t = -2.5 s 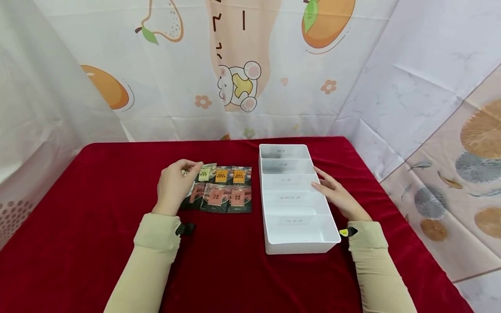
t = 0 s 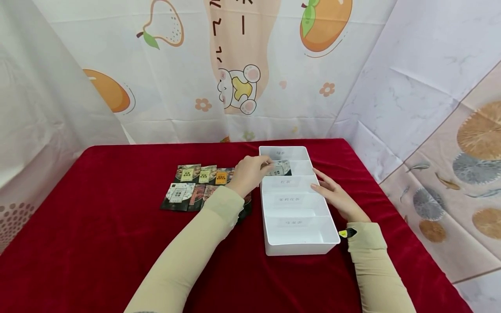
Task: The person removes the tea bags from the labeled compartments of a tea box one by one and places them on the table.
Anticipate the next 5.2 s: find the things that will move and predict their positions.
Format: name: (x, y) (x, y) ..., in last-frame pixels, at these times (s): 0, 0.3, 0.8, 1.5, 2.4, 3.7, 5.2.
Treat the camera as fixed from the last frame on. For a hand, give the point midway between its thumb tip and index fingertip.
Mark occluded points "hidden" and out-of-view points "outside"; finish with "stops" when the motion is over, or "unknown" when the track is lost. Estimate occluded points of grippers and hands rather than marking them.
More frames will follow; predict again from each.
white and black tea bag: (279, 169) (273, 159) (260, 163) (240, 197) (238, 227) stops
left hand: (273, 168) (267, 154) (252, 155) (233, 185) (234, 216) (257, 171) (268, 168)

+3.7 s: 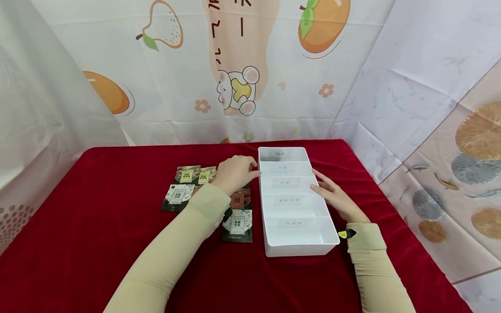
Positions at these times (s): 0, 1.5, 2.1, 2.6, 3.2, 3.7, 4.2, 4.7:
green tea bag: (272, 158) (276, 159) (278, 157) (275, 148) (266, 148) (254, 160) (234, 182) (215, 215)
left hand: (256, 172) (267, 169) (270, 160) (266, 148) (255, 146) (243, 154) (224, 175) (207, 204)

